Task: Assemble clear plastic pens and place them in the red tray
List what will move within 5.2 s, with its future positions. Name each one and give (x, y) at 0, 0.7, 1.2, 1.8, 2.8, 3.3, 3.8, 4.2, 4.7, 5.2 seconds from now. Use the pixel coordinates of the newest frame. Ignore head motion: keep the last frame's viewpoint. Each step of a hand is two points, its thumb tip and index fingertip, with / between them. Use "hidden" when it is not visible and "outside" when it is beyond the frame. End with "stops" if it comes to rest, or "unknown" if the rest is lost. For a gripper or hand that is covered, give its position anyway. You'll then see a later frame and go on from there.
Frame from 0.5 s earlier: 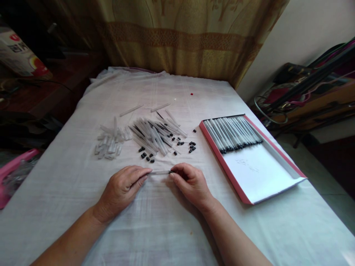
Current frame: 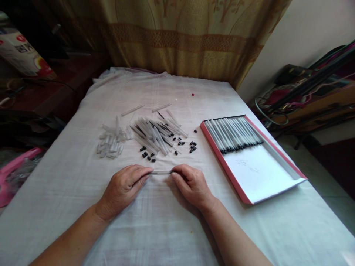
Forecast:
clear plastic pen barrel: (156, 172) (156, 171) (156, 168) (157, 171) (157, 170) (158, 170) (161, 165) stops
small black end plug: (171, 172) (173, 170) (175, 169) (176, 170) (176, 170) (178, 168) hidden hidden hidden hidden
left hand: (147, 176)/(154, 171) (148, 176)/(151, 166) (145, 172)/(144, 166) (144, 172)/(144, 172) (146, 172)/(145, 170) (147, 173)/(146, 171) (126, 153)/(123, 149) (126, 152)/(126, 151) (139, 158)/(138, 153) (140, 159)/(136, 156)
right hand: (173, 174)/(171, 175) (175, 173)/(171, 171) (177, 172)/(173, 171) (178, 171)/(175, 176) (179, 169)/(177, 178) (180, 165)/(178, 177) (175, 169)/(171, 169) (175, 169)/(171, 169) (179, 168)/(175, 169) (179, 168)/(174, 170)

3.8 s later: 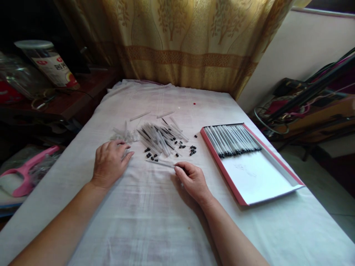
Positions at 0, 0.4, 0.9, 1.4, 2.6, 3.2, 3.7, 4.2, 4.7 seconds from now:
clear plastic pen barrel: (164, 164) (164, 164) (164, 163) (164, 163) (163, 169) (176, 156) (220, 141) hidden hidden
clear pen cap: hidden hidden (142, 157) (144, 157) (150, 165) (167, 151) hidden hidden hidden
left hand: (133, 152)/(130, 149) (133, 152)/(133, 151) (144, 156)/(143, 153) (145, 156)/(142, 155) (152, 163)/(152, 162) (150, 160)/(148, 151) (154, 161)/(151, 155) stops
right hand: (176, 168)/(173, 169) (176, 169)/(172, 169) (179, 167)/(176, 169) (179, 167)/(175, 169) (173, 173)/(167, 172) (188, 161)/(182, 156) (223, 141)/(222, 139) (222, 142)/(219, 140) (188, 138)/(188, 141)

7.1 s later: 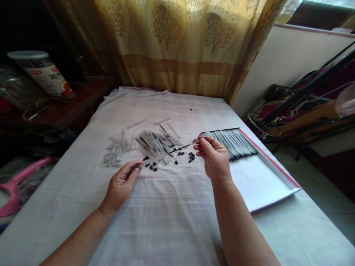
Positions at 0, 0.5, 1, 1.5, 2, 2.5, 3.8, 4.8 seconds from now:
clear plastic pen barrel: (141, 166) (144, 165) (148, 167) (148, 167) (151, 166) (152, 166) (153, 167) (155, 166)
black ink refill: (181, 148) (173, 152) hidden hidden hidden hidden hidden hidden
small black end plug: hidden hidden hidden (176, 158) (172, 156) (168, 159) (169, 161) (171, 159)
left hand: (141, 169)/(142, 163) (141, 169)/(144, 164) (145, 172)/(147, 167) (145, 172)/(147, 167) (145, 172)/(148, 168) (145, 172)/(148, 168) (145, 173)/(149, 169) (141, 170)/(143, 176)
right hand: (200, 138)/(200, 138) (192, 141)/(192, 141) (177, 156)/(172, 154) (177, 159)/(175, 160) (173, 158)/(170, 156) (168, 160)/(167, 157) (169, 163)/(168, 163) (173, 160)/(170, 159)

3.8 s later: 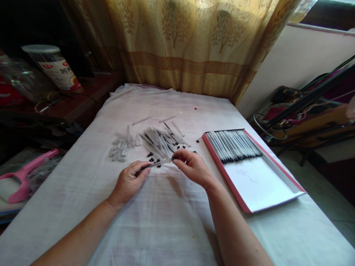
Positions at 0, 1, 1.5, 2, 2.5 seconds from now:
left hand: (149, 169)/(153, 164) (146, 165)/(147, 171) (148, 167)/(148, 167) (146, 166)/(146, 164) (147, 167)/(147, 164)

